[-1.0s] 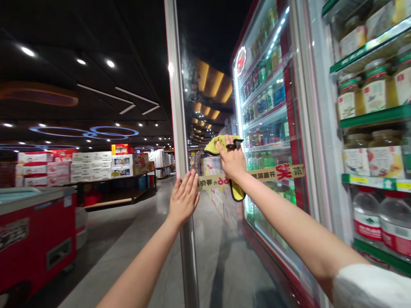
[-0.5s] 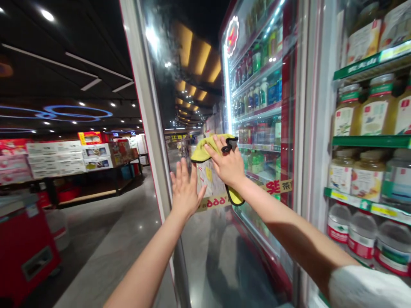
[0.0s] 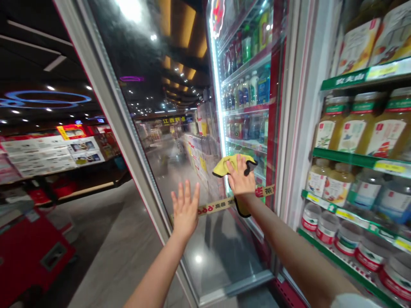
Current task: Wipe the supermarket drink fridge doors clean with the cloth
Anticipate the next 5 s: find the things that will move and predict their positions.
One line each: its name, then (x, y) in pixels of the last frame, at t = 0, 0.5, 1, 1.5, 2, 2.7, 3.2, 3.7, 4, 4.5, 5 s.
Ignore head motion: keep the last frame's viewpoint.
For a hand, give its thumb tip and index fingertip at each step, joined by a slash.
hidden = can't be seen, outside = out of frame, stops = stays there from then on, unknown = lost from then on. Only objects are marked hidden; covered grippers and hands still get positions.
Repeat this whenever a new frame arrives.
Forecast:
yellow cloth with black trim: (235, 171) (262, 174) (274, 174) (280, 140) (284, 187) (273, 154) (270, 147) (269, 144) (269, 142) (243, 159) (228, 159)
left hand: (195, 202)/(197, 183) (212, 200)/(218, 177) (212, 197)/(216, 179) (211, 197)/(217, 179) (212, 200)/(217, 180) (210, 198)/(218, 182) (209, 196)/(218, 183) (213, 201)/(217, 185) (212, 202)/(219, 186) (208, 201)/(214, 180) (157, 211)/(175, 191)
right hand: (229, 178)/(225, 165) (253, 175)/(259, 161) (271, 178)/(267, 166) (280, 145)/(275, 131) (287, 190)/(277, 176) (263, 161)/(272, 146) (256, 152)/(261, 141) unknown

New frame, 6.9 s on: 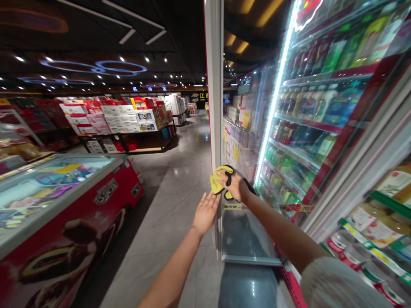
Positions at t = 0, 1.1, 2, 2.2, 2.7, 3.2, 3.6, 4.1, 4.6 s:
yellow cloth with black trim: (226, 181) (222, 163) (237, 153) (237, 154) (236, 179) (244, 161) (238, 158) (260, 162) (275, 150)
left hand: (212, 209)/(220, 195) (227, 175)/(234, 160) (238, 151)/(239, 143) (250, 160)/(243, 143) (235, 186)/(244, 176) (250, 168)/(251, 159) (248, 165)/(248, 155) (267, 172)/(268, 162) (285, 161)/(287, 150)
right hand: (226, 182)/(215, 180) (242, 150)/(229, 152) (267, 165)/(257, 153) (271, 168)/(261, 154) (286, 181)/(281, 165) (292, 179)/(291, 164) (298, 175)/(297, 159) (300, 182)/(301, 165) (309, 182)/(307, 163)

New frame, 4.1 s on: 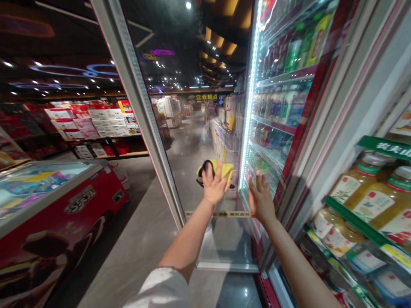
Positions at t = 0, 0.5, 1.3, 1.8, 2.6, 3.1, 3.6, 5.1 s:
yellow cloth with black trim: (216, 173) (227, 160) (247, 168) (248, 164) (276, 173) (276, 183) (291, 155) (318, 81)
left hand: (224, 183)/(223, 173) (238, 172)/(238, 161) (256, 180)/(262, 179) (259, 176)/(272, 170) (284, 186)/(295, 180) (282, 194)/(293, 189) (304, 164)/(314, 156) (330, 100)/(353, 74)
right hand: (255, 194)/(250, 178) (262, 194)/(256, 175) (286, 206)/(278, 181) (296, 205)/(284, 184) (315, 203)/(303, 178) (325, 190)/(322, 162) (337, 174)/(332, 148) (358, 99)/(361, 68)

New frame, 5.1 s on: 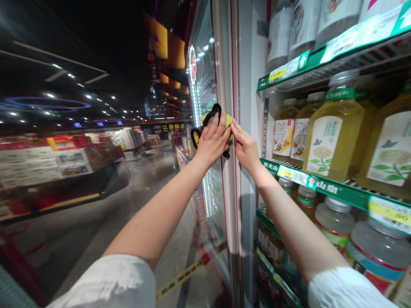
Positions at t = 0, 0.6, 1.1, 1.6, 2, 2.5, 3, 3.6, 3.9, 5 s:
yellow cloth with black trim: (213, 128) (221, 208) (212, 182) (211, 188) (199, 186) (190, 198) (157, 200) (93, 225) (66, 215) outside
left hand: (225, 140)/(232, 124) (227, 217)/(237, 208) (223, 186)/(228, 178) (219, 196)/(227, 187) (211, 193)/(215, 183) (201, 210)/(206, 200) (176, 216)/(176, 203) (135, 222)/(122, 204) (119, 223)/(105, 204) (11, 256)/outside
right hand: (238, 140)/(227, 123) (244, 220)/(232, 208) (243, 189)/(235, 171) (235, 182)/(227, 163) (228, 185)/(217, 168) (216, 187)/(205, 169) (195, 196)/(176, 184) (169, 204)/(146, 195) (161, 208)/(136, 200) (162, 214)/(134, 211)

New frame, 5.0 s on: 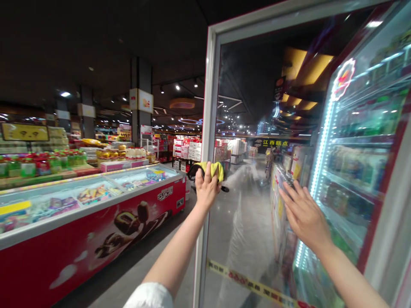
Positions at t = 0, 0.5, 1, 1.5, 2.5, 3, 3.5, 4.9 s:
yellow cloth with black trim: (207, 173) (211, 123) (216, 185) (234, 165) (249, 173) (269, 157) (303, 139) (358, 118)
left hand: (218, 181)/(217, 168) (224, 130)/(220, 115) (227, 197)/(227, 182) (247, 177)/(245, 161) (264, 188)/(271, 173) (289, 173)/(296, 155) (319, 163)/(338, 145) (381, 146)/(400, 126)
right hand: (289, 205)/(280, 190) (293, 198)/(288, 183) (291, 210)/(281, 193) (299, 204)/(289, 188) (332, 207)/(318, 189) (349, 210)/(334, 189) (377, 208)/(354, 184) outside

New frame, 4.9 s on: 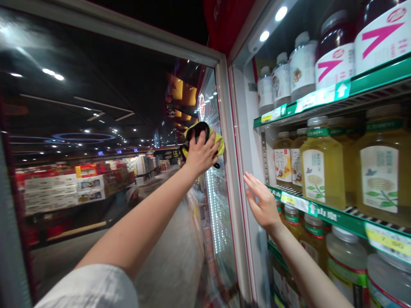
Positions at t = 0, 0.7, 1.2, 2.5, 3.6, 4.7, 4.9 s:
yellow cloth with black trim: (204, 142) (201, 147) (186, 150) (69, 152) outside (42, 135) (46, 152)
left hand: (218, 159)/(221, 146) (211, 162)/(216, 148) (199, 169)/(204, 152) (113, 171)/(103, 145) (45, 214)/(43, 182) (91, 148)/(72, 123) (94, 160)/(89, 135)
right hand: (249, 191)/(241, 175) (232, 166)/(229, 147) (222, 163)/(213, 149) (189, 171)/(176, 160) (186, 177)/(177, 166) (189, 172)/(180, 162) (196, 169)/(187, 159)

